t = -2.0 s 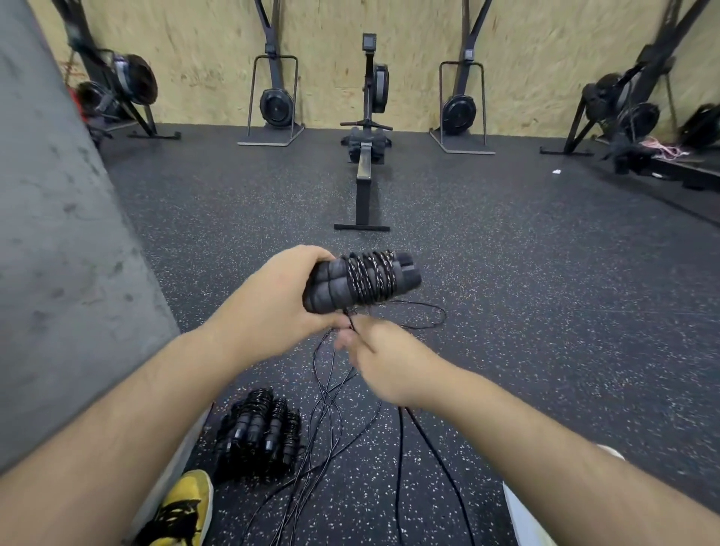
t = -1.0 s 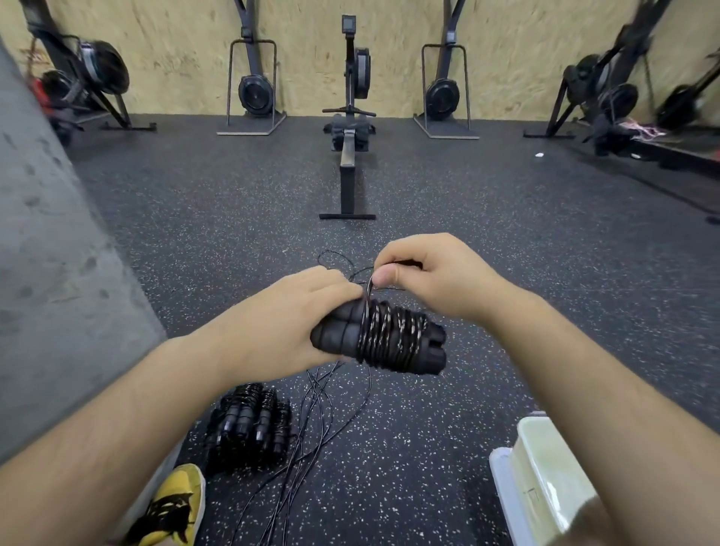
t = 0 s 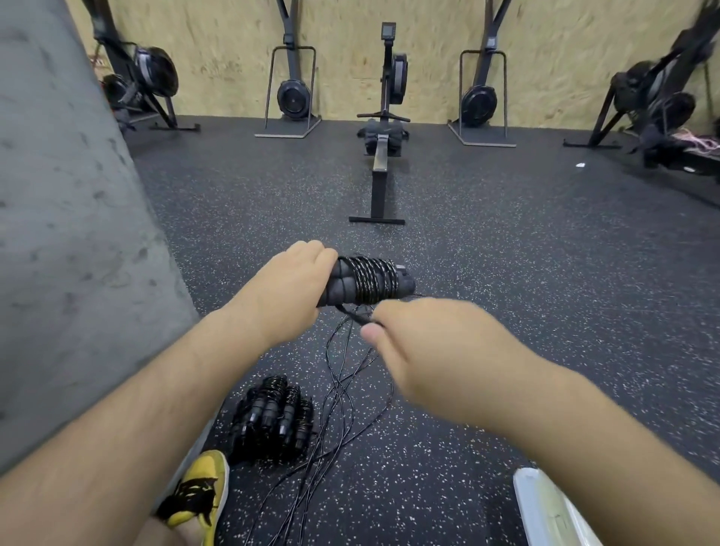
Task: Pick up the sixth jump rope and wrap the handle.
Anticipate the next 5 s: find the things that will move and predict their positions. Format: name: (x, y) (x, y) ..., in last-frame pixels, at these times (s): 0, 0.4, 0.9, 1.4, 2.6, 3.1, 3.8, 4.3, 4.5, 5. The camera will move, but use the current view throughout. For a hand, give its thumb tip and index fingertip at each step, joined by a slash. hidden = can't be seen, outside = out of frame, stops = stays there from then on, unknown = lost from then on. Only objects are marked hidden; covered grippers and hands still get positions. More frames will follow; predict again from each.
black jump rope with foam handles: (362, 281) (423, 341) (398, 247) (337, 207) (359, 228) (359, 227) (373, 233) (376, 238) (375, 239) (368, 237)
left hand: (314, 301)/(327, 271) (356, 341)/(388, 308) (402, 297)/(371, 244) (356, 244)/(318, 169) (361, 232)/(356, 182) (342, 259)/(364, 181) (355, 278)/(379, 187) (362, 280)/(383, 185) (364, 278)/(386, 183) (357, 273)/(375, 183)
right hand: (357, 318)/(382, 334) (409, 265)/(409, 275) (386, 299)/(378, 305) (362, 281)/(353, 268) (378, 268)/(372, 218) (384, 270)/(382, 261) (389, 281)/(400, 298) (391, 289)/(400, 296) (391, 290)/(403, 293) (379, 288)/(382, 278)

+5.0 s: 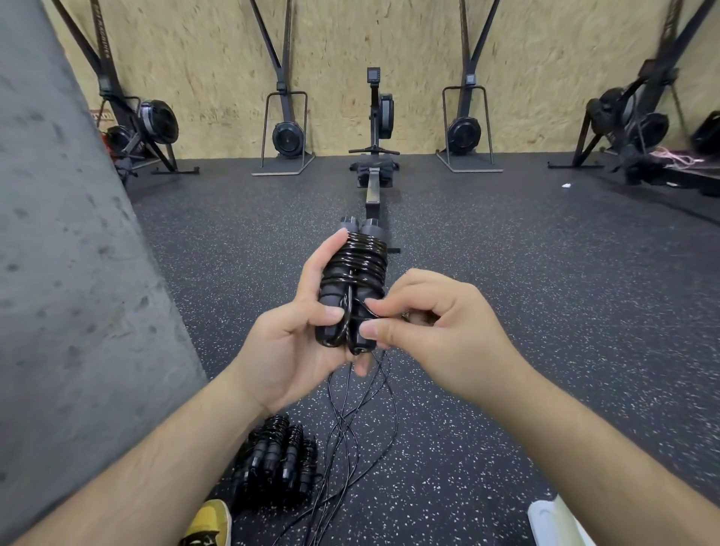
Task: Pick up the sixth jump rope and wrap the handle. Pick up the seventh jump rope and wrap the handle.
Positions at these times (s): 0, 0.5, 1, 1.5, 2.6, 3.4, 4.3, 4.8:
black jump rope with foam handles: (354, 284) (347, 275) (336, 267) (310, 264) (266, 309) (270, 480) (248, 535) (248, 535)
left hand: (346, 319)/(359, 234) (341, 311)/(350, 225) (334, 295)/(337, 219) (306, 290)/(311, 221) (275, 359)/(269, 288) (257, 485)/(254, 473) outside outside
right hand: (367, 332)/(370, 322) (372, 304)/(363, 296) (343, 286)/(333, 280) (335, 283)/(331, 280) (246, 333)/(274, 305) (259, 498)/(275, 478) outside outside

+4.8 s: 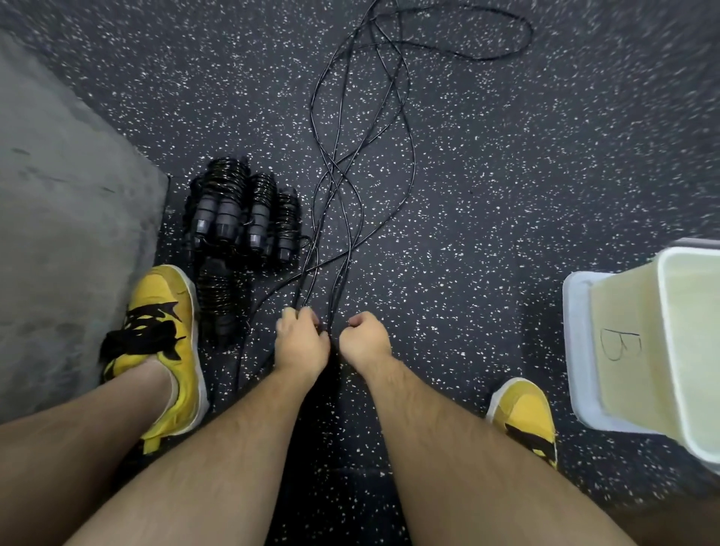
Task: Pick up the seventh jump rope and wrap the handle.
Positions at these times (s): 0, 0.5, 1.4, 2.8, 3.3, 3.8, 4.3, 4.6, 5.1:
black jump rope with foam handles: (334, 332) (362, 343) outside (375, 495) hidden hidden hidden hidden hidden
left hand: (323, 334)/(316, 327) (354, 337)/(362, 342) unknown
right hand: (352, 333)/(349, 323) (356, 306)/(357, 321) unknown

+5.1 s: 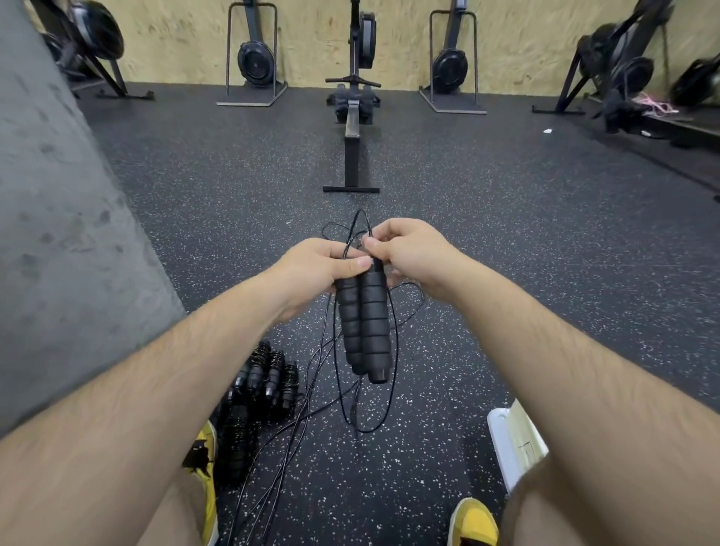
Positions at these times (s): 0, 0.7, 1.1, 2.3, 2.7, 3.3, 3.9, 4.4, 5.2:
black jump rope with foam handles: (364, 320) (354, 283) (362, 269) (364, 233) (355, 214) (327, 232) (346, 241) (344, 241) (351, 268)
left hand: (368, 264)/(370, 269) (349, 230)/(352, 248) (339, 240)/(310, 235) (341, 247)/(331, 217) (337, 238)/(320, 215) (327, 266)/(298, 228) (350, 281)/(321, 214) (357, 274)/(337, 220) (357, 293)/(337, 249)
right hand: (363, 242)/(365, 245) (324, 316)/(361, 253) (383, 296)/(380, 263) (366, 249)/(374, 219) (335, 292)/(345, 251) (344, 267)/(350, 278) (367, 243)/(383, 247) (373, 230)/(381, 238) (365, 298)/(379, 266)

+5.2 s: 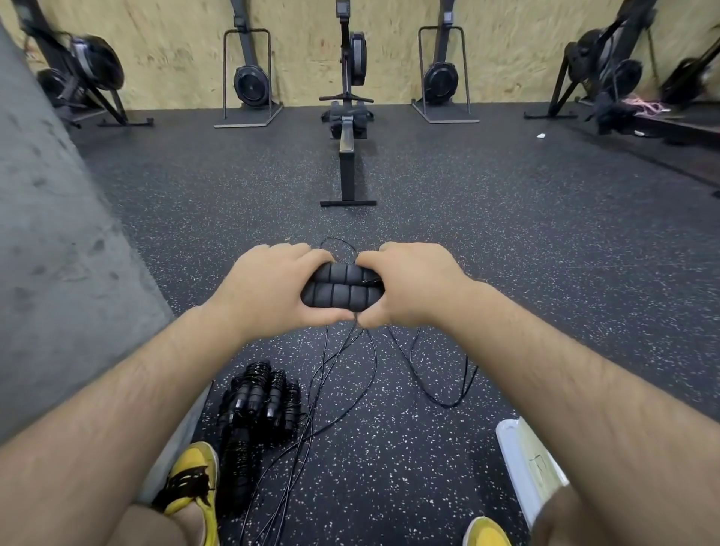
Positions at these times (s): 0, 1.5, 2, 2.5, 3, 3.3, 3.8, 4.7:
black jump rope with foam handles: (342, 286) (353, 242) (300, 247) (337, 285) (350, 261) (312, 247) (321, 265) (339, 257)
left hand: (349, 312)/(328, 267) (363, 262)/(334, 227) (312, 262)/(278, 245) (347, 302)/(330, 267) (360, 285)/(353, 252) (326, 270)/(307, 235) (331, 290)/(309, 251) (348, 286)/(332, 229)
right hand: (357, 316)/(370, 283) (370, 262)/(371, 272) (347, 269)/(358, 287) (374, 237)/(373, 242) (371, 279)/(350, 282) (339, 295)/(334, 315) (355, 268)/(364, 276) (361, 276)/(348, 292)

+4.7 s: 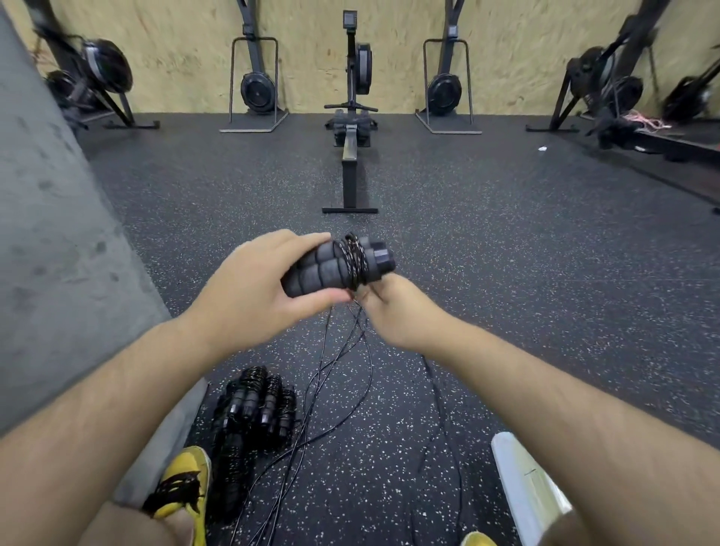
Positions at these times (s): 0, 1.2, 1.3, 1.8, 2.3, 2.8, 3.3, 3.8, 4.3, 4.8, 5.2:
black jump rope with foam handles: (336, 267) (355, 316) (365, 317) (372, 297) (353, 270) (324, 277) (368, 320) (368, 287) (335, 273) (332, 289) (377, 321)
left hand: (344, 296)/(331, 239) (358, 344)/(347, 295) (367, 347)/(363, 292) (371, 338)/(366, 263) (357, 310)/(338, 239) (333, 306)/(315, 249) (369, 351)/(363, 292) (371, 336)/(351, 256) (334, 312)/(317, 240) (338, 328)/(339, 261) (366, 368)/(365, 295)
right hand: (358, 286)/(345, 301) (369, 267)/(372, 271) (382, 262)/(383, 267) (380, 292)/(373, 297) (350, 312)/(341, 332) (350, 312)/(371, 326) (383, 266)/(381, 266) (370, 308)/(365, 316) (328, 316)/(334, 334) (349, 275)/(352, 281) (381, 249)/(390, 256)

